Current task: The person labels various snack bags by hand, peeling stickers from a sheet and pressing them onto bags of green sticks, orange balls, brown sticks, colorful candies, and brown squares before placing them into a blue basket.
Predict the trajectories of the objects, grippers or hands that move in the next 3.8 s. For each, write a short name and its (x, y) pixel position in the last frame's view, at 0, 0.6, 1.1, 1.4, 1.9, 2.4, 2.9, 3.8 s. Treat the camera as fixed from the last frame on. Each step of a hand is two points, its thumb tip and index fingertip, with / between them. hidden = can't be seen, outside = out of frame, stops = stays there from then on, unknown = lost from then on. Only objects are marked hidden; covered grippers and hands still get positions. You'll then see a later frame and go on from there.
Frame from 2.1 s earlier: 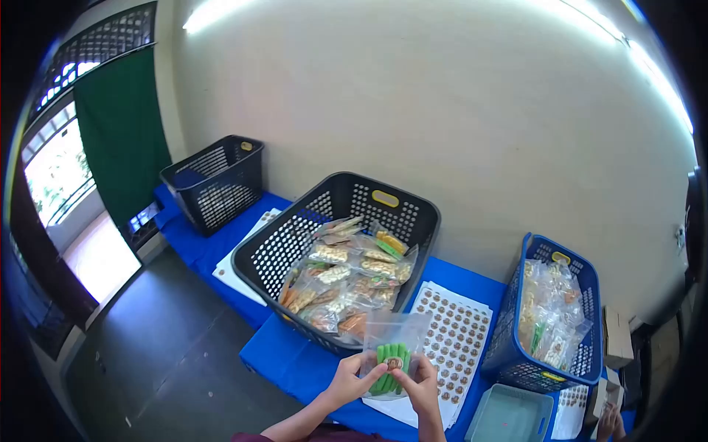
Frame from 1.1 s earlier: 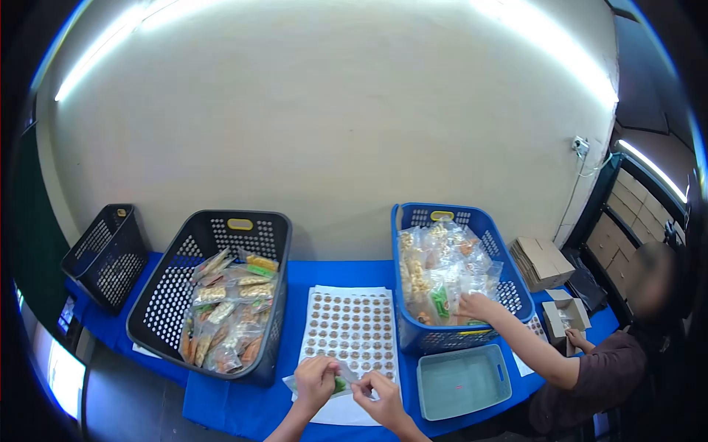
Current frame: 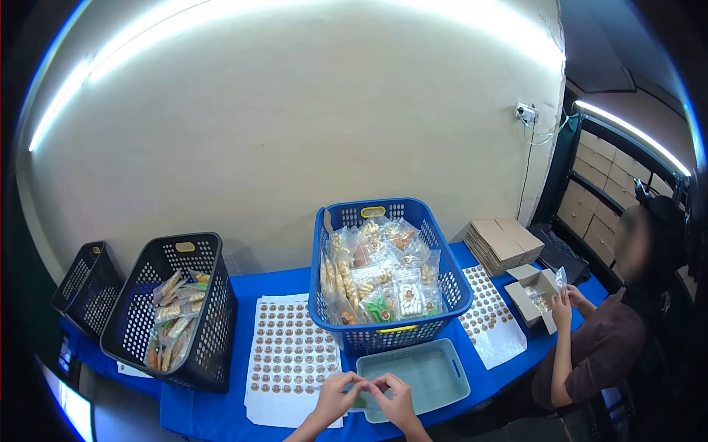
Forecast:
bag of green sticks: (356, 396) (322, 364) (330, 387) (352, 363) (328, 364) (318, 370) (339, 330) (396, 283)
left hand: (365, 384)/(363, 385) (306, 339)/(309, 347) (320, 342)/(332, 350) (349, 381)/(351, 369) (321, 385)/(329, 391) (310, 396)/(314, 404) (293, 397)/(305, 394) (113, 342)/(122, 344)
right hand: (370, 386)/(372, 385) (349, 387)/(355, 388) (361, 393)/(350, 393) (368, 382)/(367, 379) (342, 393)/(344, 400) (328, 400)/(333, 407) (354, 361)/(347, 367) (291, 360)/(290, 366)

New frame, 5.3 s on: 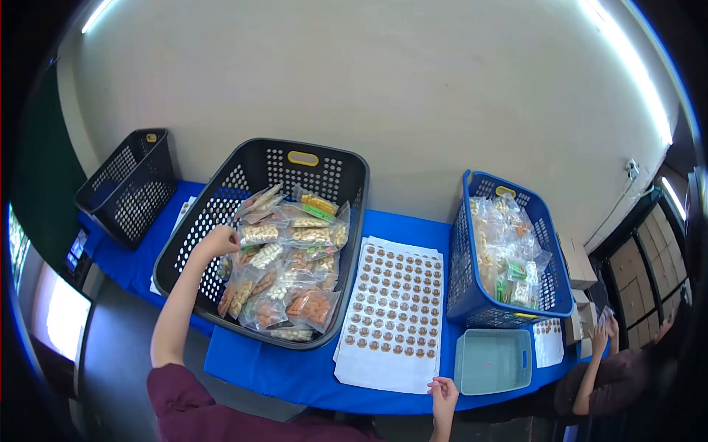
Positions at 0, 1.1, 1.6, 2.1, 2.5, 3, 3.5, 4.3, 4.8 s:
bag of orange balls: hidden (468, 358) (397, 363) (384, 381) (400, 376) (428, 366) (439, 373) (454, 359) (462, 354)
round brown sticker: hidden hidden hidden hidden hidden hidden (442, 358) (459, 360) (464, 356)
left hand: (236, 248)/(234, 246) (468, 382)/(462, 353) (403, 366)/(401, 360) (387, 383)/(384, 375) (408, 381)/(404, 374) (438, 377)/(427, 362) (448, 380)/(438, 364) (451, 364)/(447, 356) (462, 362)/(457, 349)
right hand: (435, 382)/(434, 380) (466, 374)/(467, 361) (434, 365)/(436, 356) (425, 362)/(433, 353) (429, 362)/(433, 358) (433, 357)/(433, 356) (446, 357)/(443, 355) (467, 359)/(472, 344) (474, 356)/(486, 336)

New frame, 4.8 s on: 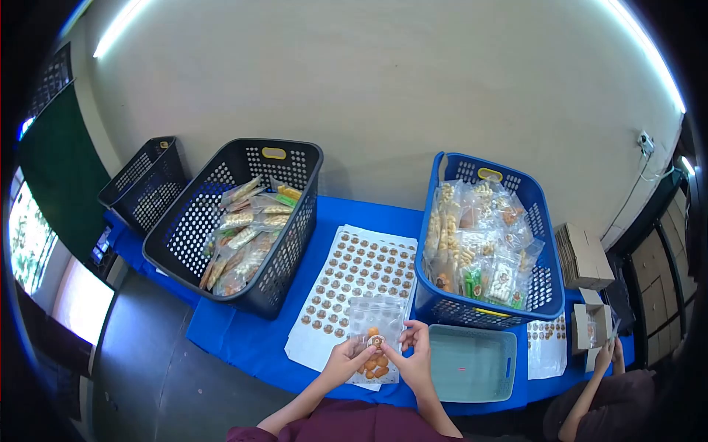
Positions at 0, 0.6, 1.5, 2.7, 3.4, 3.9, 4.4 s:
bag of orange balls: (374, 341) (397, 347) (391, 352) (398, 357) (388, 365) (382, 369) (350, 364)
round brown sticker: (376, 344) (398, 351) (392, 356) (396, 363) (386, 371) (381, 372) hidden
left hand: (373, 350)/(375, 336) (392, 355)/(395, 341) (384, 353)/(390, 347) (392, 360)/(390, 344) (384, 362)/(387, 357) (365, 343)/(372, 341) (346, 349)/(346, 344)
right hand: (386, 346)/(405, 325) (409, 339)/(411, 336) (405, 353)/(400, 347) (407, 362)/(406, 355) (394, 369)/(391, 362) (390, 372)/(385, 362) (367, 371)/(374, 353)

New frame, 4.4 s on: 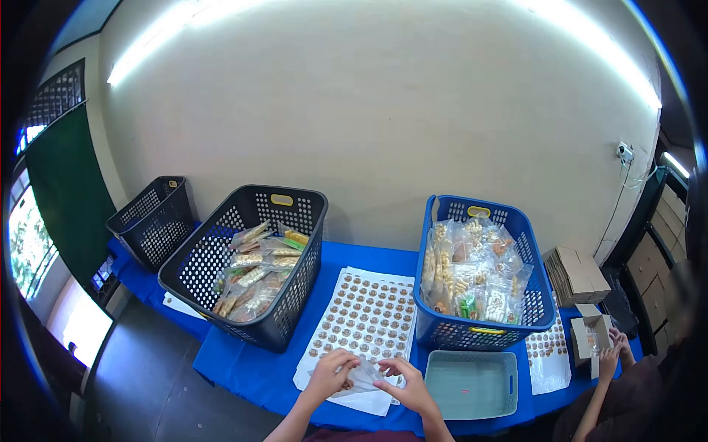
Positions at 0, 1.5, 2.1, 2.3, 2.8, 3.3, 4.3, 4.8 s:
bag of orange balls: (361, 377) (394, 401) (373, 359) (336, 328) (396, 382) (424, 365) (434, 373) (409, 362)
round brown sticker: hidden hidden hidden hidden (406, 377) (434, 366) (443, 366) (412, 362)
left hand: (356, 364)/(356, 361) (419, 374)/(423, 369) (370, 337)/(371, 339) (329, 294)/(336, 310) (416, 350)/(413, 355) (413, 341)/(437, 347) (433, 390)/(424, 402) (401, 389)/(402, 396)
right hand: (376, 381)/(382, 366) (425, 391)/(428, 389) (391, 378)/(396, 378) (384, 402)/(386, 403) (420, 391)/(410, 388) (437, 394)/(431, 399) (447, 392)/(440, 395) (408, 390)/(405, 384)

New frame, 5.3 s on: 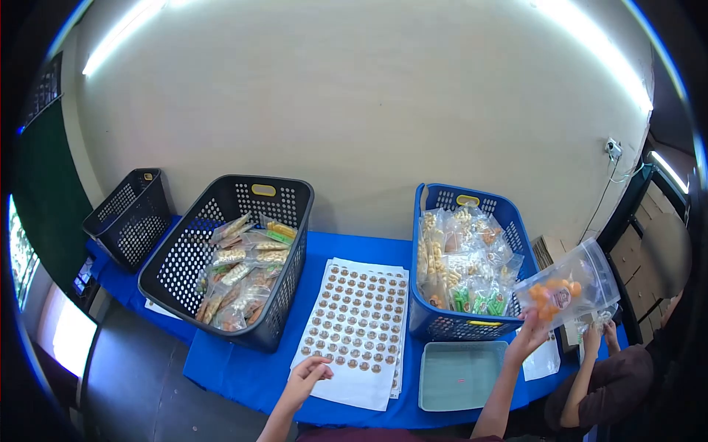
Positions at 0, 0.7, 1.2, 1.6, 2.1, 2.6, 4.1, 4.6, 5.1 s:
bag of orange balls: (566, 290) (478, 289) stops
bag of brown sticks: (256, 315) (256, 315) (256, 315) (256, 315) (252, 315) (243, 247) (319, 354) (359, 352) (354, 340)
left hand: (324, 367)/(330, 363) (235, 340)/(247, 335) (214, 284)/(220, 280) (260, 305)/(263, 289) (265, 314)/(274, 298) (238, 240)/(235, 240) (338, 377)/(330, 362) (374, 377)/(367, 359) (371, 363)/(363, 348)
right hand: (529, 313)/(535, 301) (393, 335)/(445, 294) (337, 370)/(348, 351) (316, 372)/(314, 355) (305, 374)/(303, 364) (316, 378)/(317, 369) (375, 378)/(380, 365) (377, 371)/(380, 363) (376, 372)/(379, 369)

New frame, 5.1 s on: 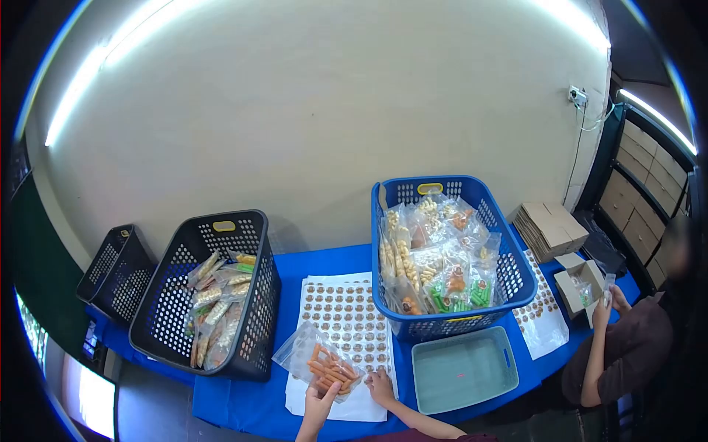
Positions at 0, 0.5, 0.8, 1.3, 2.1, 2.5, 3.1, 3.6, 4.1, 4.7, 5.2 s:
bag of brown sticks: (320, 362) (318, 345) (352, 342) (370, 355) (356, 359) (362, 360) (372, 364) (370, 365) (370, 363) (360, 353) (374, 346)
round brown sticker: (370, 380) (375, 374) (394, 347) (376, 358) (366, 359) (373, 363) (381, 367) (377, 365) (374, 363) (363, 357) (379, 352)
left hand: (339, 383)/(330, 368) (339, 367)/(332, 355) (356, 364)/(343, 341) (364, 357)/(368, 347) (370, 370)/(363, 352) (372, 373)/(369, 357) (379, 375)/(374, 360) (366, 363)/(371, 357) (367, 365)/(370, 357) (359, 353)/(364, 350) (376, 352)/(374, 346)
right hand: (369, 383)/(370, 379) (381, 372)/(378, 372) (400, 342)/(399, 337) (384, 354)/(385, 339) (374, 356)/(382, 337) (374, 366)/(375, 352) (382, 358)/(380, 351) (379, 371)/(380, 352) (376, 360)/(378, 350) (365, 360)/(369, 351) (387, 346)/(384, 343)

